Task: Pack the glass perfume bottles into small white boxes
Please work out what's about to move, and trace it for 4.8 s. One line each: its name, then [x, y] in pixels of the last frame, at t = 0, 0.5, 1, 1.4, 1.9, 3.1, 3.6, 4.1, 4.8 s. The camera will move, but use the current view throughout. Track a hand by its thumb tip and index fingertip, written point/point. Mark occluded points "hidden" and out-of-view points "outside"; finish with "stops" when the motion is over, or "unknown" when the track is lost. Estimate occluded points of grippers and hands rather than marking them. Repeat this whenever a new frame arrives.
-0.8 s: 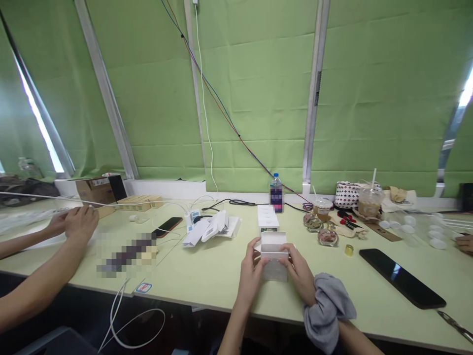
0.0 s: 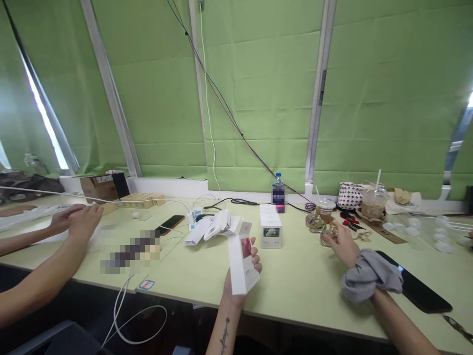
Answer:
small white box with red picture: [243, 261] [269, 262] [265, 256] stops
round pinkish glass perfume bottle: [329, 238] [329, 237] [319, 256] [314, 267] [316, 267] [316, 273] [318, 274] stops
left hand: [245, 249]/[253, 242] [258, 255]/[258, 242] [257, 255]/[256, 249] [255, 257]/[246, 243] [319, 279]/[312, 249] [309, 278]/[318, 259] [311, 277]/[322, 260] stops
right hand: [325, 233]/[330, 225] [328, 236]/[331, 235] [324, 254]/[322, 252] [329, 251]/[324, 247] unknown

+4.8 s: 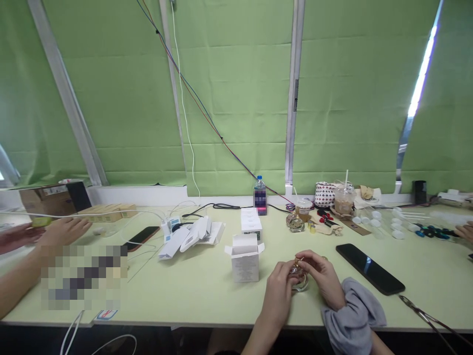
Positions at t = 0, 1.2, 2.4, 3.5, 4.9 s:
gold perfume cap: hidden hidden [316, 255] [295, 261] [294, 269]
left hand: [291, 281]/[301, 263] [291, 282]/[300, 265] [290, 283]/[298, 265] [290, 283]/[299, 266] [285, 294]/[293, 264]
right hand: [299, 261]/[296, 258] [301, 261]/[295, 255] [316, 254]/[314, 247] [297, 263]/[291, 255] [300, 276]/[286, 256]

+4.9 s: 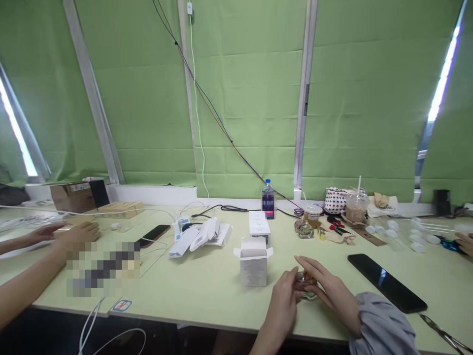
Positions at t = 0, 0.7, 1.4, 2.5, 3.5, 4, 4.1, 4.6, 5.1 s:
round pinkish glass perfume bottle: [305, 286] [304, 285] [294, 254] [253, 255] hidden hidden hidden hidden hidden
gold perfume cap: [304, 274] [308, 276] [310, 246] hidden hidden hidden hidden hidden hidden
left hand: [295, 300]/[303, 269] [248, 269]/[246, 260] [252, 267]/[256, 268] [255, 261]/[247, 248] [253, 261]/[246, 249] [251, 263]/[241, 246] [251, 265]/[242, 245] [248, 267]/[240, 248] [254, 271]/[247, 260]
right hand: [310, 282]/[296, 260] [311, 282]/[299, 268] [302, 255]/[304, 241] [256, 261]/[251, 252] [246, 265]/[249, 263] [262, 270]/[253, 256] [266, 272]/[254, 253] [270, 270]/[256, 254] [277, 258]/[271, 264]

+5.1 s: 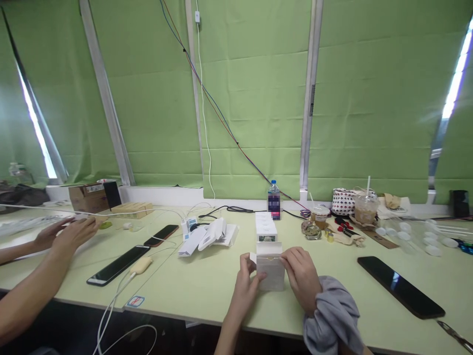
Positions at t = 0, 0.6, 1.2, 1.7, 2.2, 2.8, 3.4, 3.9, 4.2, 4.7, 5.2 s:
left hand: [262, 271]/[255, 259] [264, 271]/[257, 258] [263, 272]/[262, 257] [265, 272]/[265, 257] [265, 271]/[265, 258] [263, 268]/[265, 260] [263, 268]/[263, 261] [261, 269]/[261, 258] [260, 268]/[259, 264] [260, 267]/[259, 262] [256, 263]/[259, 263]
right hand: [285, 258]/[279, 264] [280, 263]/[270, 254] [276, 266]/[269, 257] [299, 250]/[295, 248] [287, 251]/[285, 247] [285, 250]/[278, 253] [280, 257]/[275, 258] stops

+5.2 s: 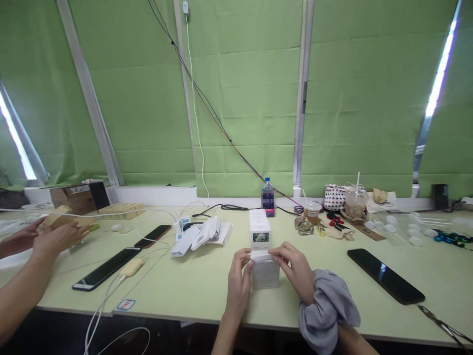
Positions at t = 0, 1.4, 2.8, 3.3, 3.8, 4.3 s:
small white box with red picture: [265, 270] [265, 270] [265, 270] [276, 274] [279, 268] [278, 268]
left hand: [249, 261]/[252, 261] [252, 258]/[252, 265] [260, 269]/[253, 252] [263, 272]/[264, 251] [264, 274]/[272, 249] [266, 271]/[273, 251]
right hand: [275, 254]/[268, 256] [277, 257]/[268, 259] [275, 260]/[265, 260] [277, 274]/[272, 258] [286, 258]/[272, 253] [287, 256]/[271, 255]

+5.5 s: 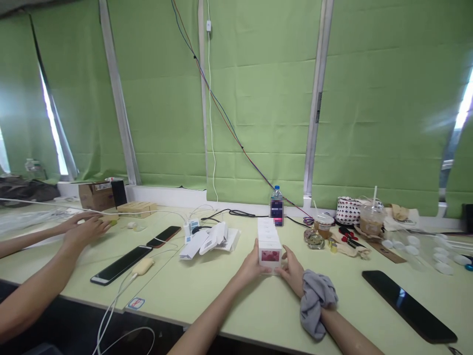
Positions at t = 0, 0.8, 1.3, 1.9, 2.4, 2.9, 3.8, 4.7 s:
left hand: [274, 272]/[268, 241] [271, 272]/[268, 247] [272, 265]/[269, 242] [247, 249]/[242, 236] [233, 254]/[236, 252] [208, 248]/[209, 236] [216, 252]/[219, 247] [234, 246]/[230, 242]
right hand: [280, 268]/[279, 245] [276, 272]/[271, 251] [268, 261]/[266, 252] [281, 269]/[276, 268] unknown

